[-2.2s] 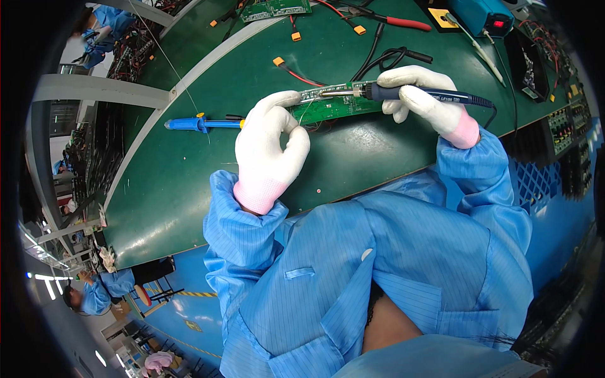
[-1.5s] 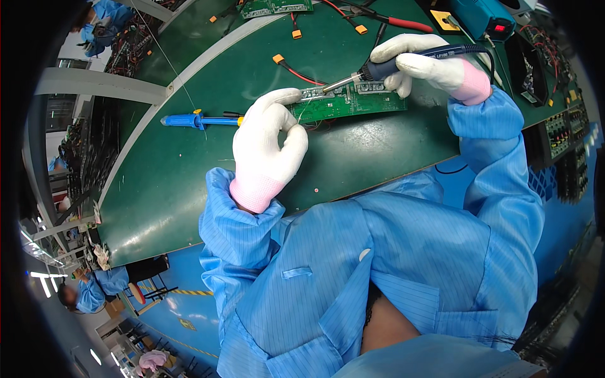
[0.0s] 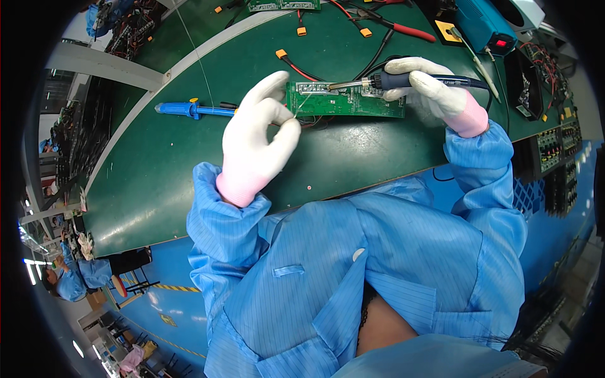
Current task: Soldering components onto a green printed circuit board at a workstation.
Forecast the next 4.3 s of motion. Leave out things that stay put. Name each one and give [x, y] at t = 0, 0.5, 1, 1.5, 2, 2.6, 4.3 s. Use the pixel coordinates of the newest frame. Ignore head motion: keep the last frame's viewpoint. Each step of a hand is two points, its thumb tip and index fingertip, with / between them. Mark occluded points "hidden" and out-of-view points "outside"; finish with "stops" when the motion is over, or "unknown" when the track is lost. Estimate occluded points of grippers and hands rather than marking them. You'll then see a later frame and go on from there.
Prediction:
green circuit board with wires: [346, 100] [349, 96] [352, 88] [353, 86] [351, 76] [346, 70] [348, 71]
dark blue soldering iron: [399, 81] [399, 75] [403, 66] [403, 79] [398, 67] [389, 59] hidden
thin solder wire: [298, 111] [301, 115] [302, 98] [316, 114] [278, 135] stops
left hand: [289, 127]/[288, 128] [293, 136]/[292, 135] [295, 118]/[294, 121] [303, 130]/[302, 124] [323, 133]/[322, 116] [337, 114]/[325, 94] [330, 106]/[326, 86]
right hand: [415, 73]/[387, 66] [417, 67]/[388, 63] [419, 56]/[390, 55] [420, 71]/[394, 61] [417, 60]/[389, 53] [405, 50]/[377, 45] unknown

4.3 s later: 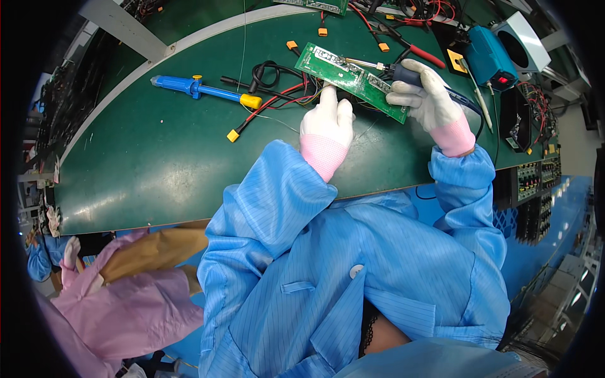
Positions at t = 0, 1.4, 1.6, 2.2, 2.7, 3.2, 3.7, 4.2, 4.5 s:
green circuit board with wires: [355, 81] [354, 83] [357, 82] [364, 85] [355, 85] [359, 86] [362, 106] stops
dark blue soldering iron: hidden [424, 88] [426, 86] [436, 92] [435, 94] [436, 96] [439, 98] [421, 103] [406, 121]
thin solder wire: [284, 124] [284, 124] [284, 124] [284, 124] [284, 124] [284, 124] [333, 132] [346, 138] [359, 159]
left hand: [338, 110]/[336, 90] [341, 108]/[338, 99] [344, 107]/[338, 93] [348, 112]/[341, 101] [342, 116]/[340, 99] [351, 143]/[351, 125] [326, 150]/[321, 139] [333, 150]/[324, 142] [343, 168]/[339, 156]

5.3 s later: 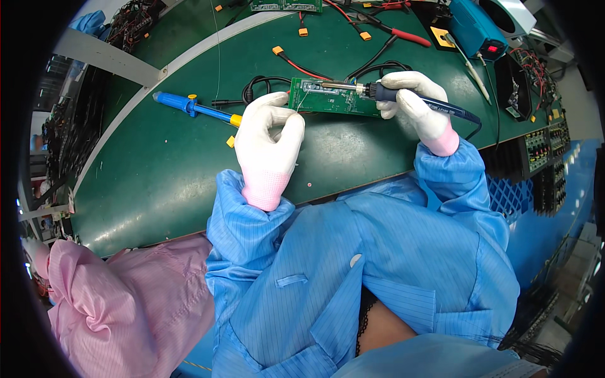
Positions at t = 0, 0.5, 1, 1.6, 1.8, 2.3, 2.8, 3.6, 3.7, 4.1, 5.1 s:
dark blue soldering iron: [389, 94] [384, 89] [383, 84] [385, 81] [386, 80] [384, 76] [383, 83] [380, 89] [388, 81] [392, 67] [406, 79]
thin solder wire: [300, 106] [298, 102] [302, 100] [306, 92] [300, 84] [292, 70] [295, 67] stops
left hand: [294, 124]/[293, 121] [293, 119]/[293, 117] [297, 116]/[295, 115] [301, 108]/[299, 109] [296, 100]/[295, 97] [288, 83]/[286, 79] [291, 79]/[289, 77] [294, 78]/[292, 76] stops
right hand: [399, 94]/[383, 79] [393, 89]/[376, 77] [395, 85]/[375, 72] [396, 80]/[375, 69] [395, 78]/[376, 68] [394, 73]/[375, 62] [394, 82]/[378, 68] [395, 90]/[378, 71] [400, 81]/[381, 66] [404, 62]/[380, 53] [402, 105]/[402, 69]

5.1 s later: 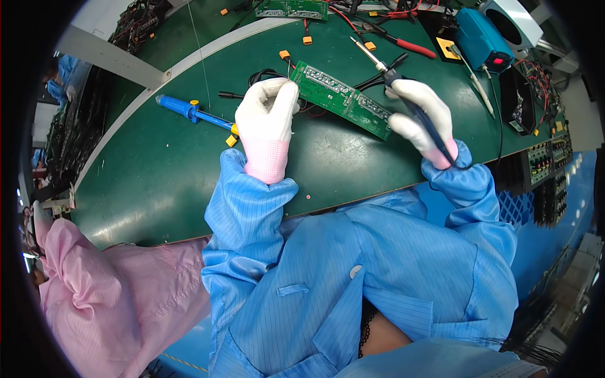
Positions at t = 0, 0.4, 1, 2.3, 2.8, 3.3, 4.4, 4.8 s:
dark blue soldering iron: [401, 89] [390, 107] [396, 107] [405, 97] [406, 95] [409, 93] [410, 89] [412, 88]
thin solder wire: [288, 73] [287, 74] [283, 70] [268, 65] [268, 66] [267, 66] [268, 71] [269, 72]
left hand: [292, 89]/[289, 86] [289, 89]/[288, 86] [286, 85]/[283, 84] [270, 79]/[269, 79] unknown
right hand: [396, 116]/[398, 79] [380, 142]/[382, 109] [384, 139]/[392, 109] [390, 130]/[402, 94] [389, 129]/[403, 91] [390, 126]/[405, 88] [392, 119]/[408, 82] [394, 116]/[410, 80]

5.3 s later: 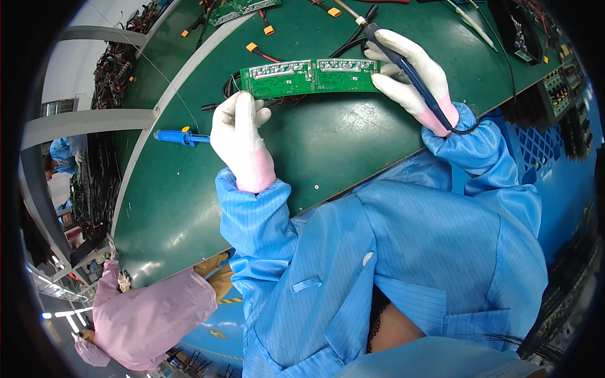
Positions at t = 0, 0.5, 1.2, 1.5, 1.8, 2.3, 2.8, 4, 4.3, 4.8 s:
green circuit board with wires: [311, 77] [309, 86] [311, 81] [312, 78] [315, 74] [310, 68] [306, 65] [274, 70] [259, 63] [281, 81]
dark blue soldering iron: [383, 44] [388, 58] [387, 52] [384, 50] [387, 46] [384, 36] [379, 30] [356, 27] [343, 22] [338, 30]
thin solder wire: [236, 85] [233, 90] [229, 98] [230, 100] [233, 96] [229, 92] [224, 87] [208, 97] [190, 94] [186, 99]
right hand: [377, 81]/[379, 35] [379, 89]/[382, 53] [379, 84]/[379, 43] [386, 78]/[379, 42] [388, 76]/[380, 39] [389, 67]/[380, 27] [386, 66]/[373, 18] [356, 68]/[354, 13] [340, 71]/[342, 11] [338, 67]/[334, 20]

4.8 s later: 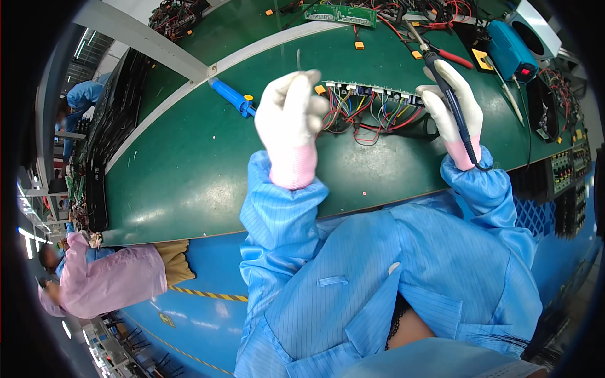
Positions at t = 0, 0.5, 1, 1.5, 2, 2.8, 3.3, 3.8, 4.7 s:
green circuit board with wires: [376, 91] [376, 97] [383, 104] [383, 105] [386, 107] [384, 104] [382, 104] stops
dark blue soldering iron: [438, 73] [443, 96] [447, 122] [447, 119] [471, 108] [411, 137] [404, 134] [463, 147] [449, 150]
thin solder wire: [299, 61] [315, 83] [317, 77] [318, 82] [321, 83] [317, 83] [315, 85] [308, 87] hidden
left hand: [302, 79]/[309, 74] [317, 98]/[313, 86] [332, 106]/[331, 80] [335, 112]/[330, 84] [341, 112]/[331, 85] [342, 113]/[334, 86] [339, 115]/[334, 88] [333, 112]/[326, 86] [316, 111]/[319, 76]
right hand: [426, 99]/[438, 64] [430, 123]/[444, 89] [430, 149]/[449, 123] [430, 145]/[449, 115] [468, 125]/[477, 97] [419, 134]/[409, 118] [411, 132]/[402, 114] [470, 142]/[460, 128] [457, 144]/[445, 133]

